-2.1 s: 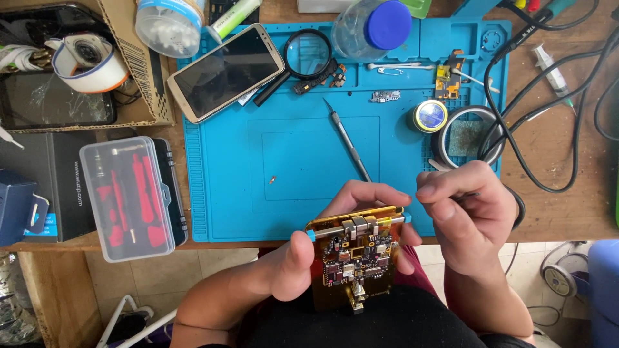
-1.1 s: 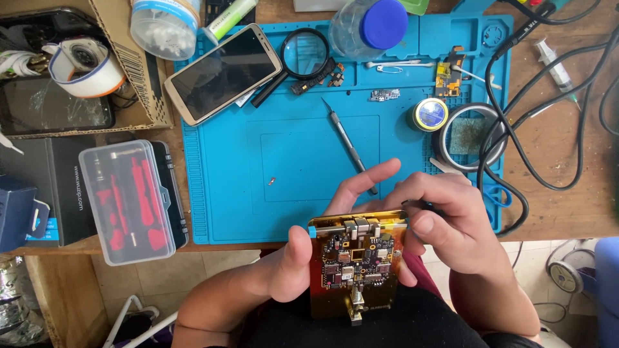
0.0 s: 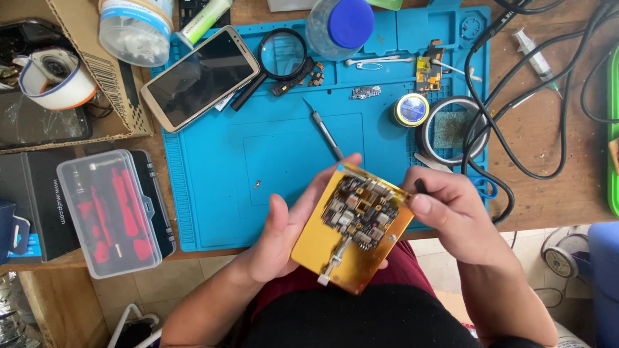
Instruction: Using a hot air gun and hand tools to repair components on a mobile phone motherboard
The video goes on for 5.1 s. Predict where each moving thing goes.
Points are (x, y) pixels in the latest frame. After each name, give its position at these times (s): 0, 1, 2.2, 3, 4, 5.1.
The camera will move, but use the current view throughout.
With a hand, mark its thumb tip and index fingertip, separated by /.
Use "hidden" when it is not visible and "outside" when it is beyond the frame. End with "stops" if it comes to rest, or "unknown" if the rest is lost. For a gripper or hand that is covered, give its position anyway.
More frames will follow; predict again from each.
gold PCB holder with phone motherboard: (352, 228) (353, 196) (298, 201) (320, 199) (329, 196) (323, 204)
metal precision craft knife: (327, 134) (327, 134) (327, 134) (375, 170) (399, 157) (333, 197)
black tweezers: (421, 188) (410, 196) (389, 171) (420, 199) (438, 207) (391, 232)
left hand: (276, 194)/(351, 158) (365, 235)/(321, 158) (304, 237)/(275, 168) (324, 234)/(311, 160) (333, 228)/(327, 166) (359, 214)/(364, 204)
right hand: (414, 199)/(417, 215) (401, 208)/(403, 219) (371, 178)/(382, 170) (413, 207)/(419, 201) (426, 205)/(434, 208) (370, 223)/(379, 223)

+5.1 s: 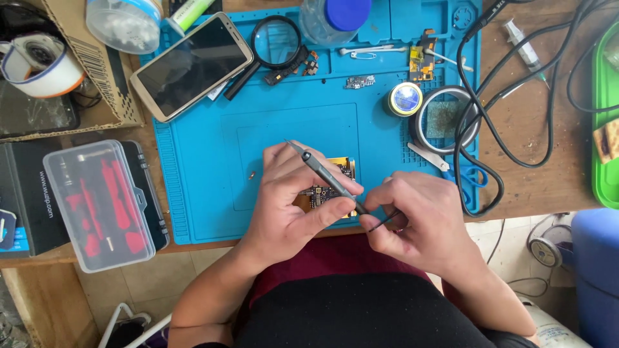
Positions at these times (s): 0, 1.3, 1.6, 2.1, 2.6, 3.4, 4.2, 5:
metal precision craft knife: (329, 180) (352, 168) (353, 165) (297, 159) (290, 128) (293, 131) (293, 132) (257, 110)
black tweezers: (384, 220) (378, 154) stops
left hand: (353, 202)/(358, 193) (367, 195)/(387, 177) (367, 196)/(384, 177) (315, 166)/(310, 158) (281, 137)/(274, 125) (283, 140)/(277, 128) (284, 141)/(278, 128) (373, 240)/(338, 224)
right hand: (364, 212)/(373, 212) (375, 205)/(346, 177) (374, 204)/(342, 182) (377, 188)/(370, 177) (408, 176)/(405, 173) (397, 180)/(396, 177) (396, 178)/(393, 175) (406, 214)/(393, 205)

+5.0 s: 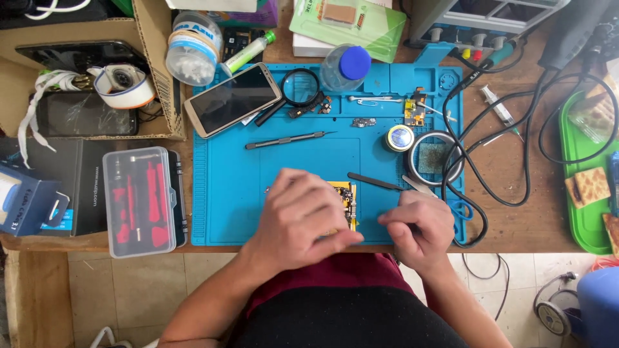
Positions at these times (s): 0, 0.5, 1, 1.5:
left hand: (364, 239)/(337, 229) (371, 251)/(363, 240) (362, 283)/(333, 259) (342, 268)/(329, 258)
right hand: (393, 223)/(384, 220) (372, 235)/(373, 225) (363, 258)/(371, 251) (351, 252)/(366, 250)

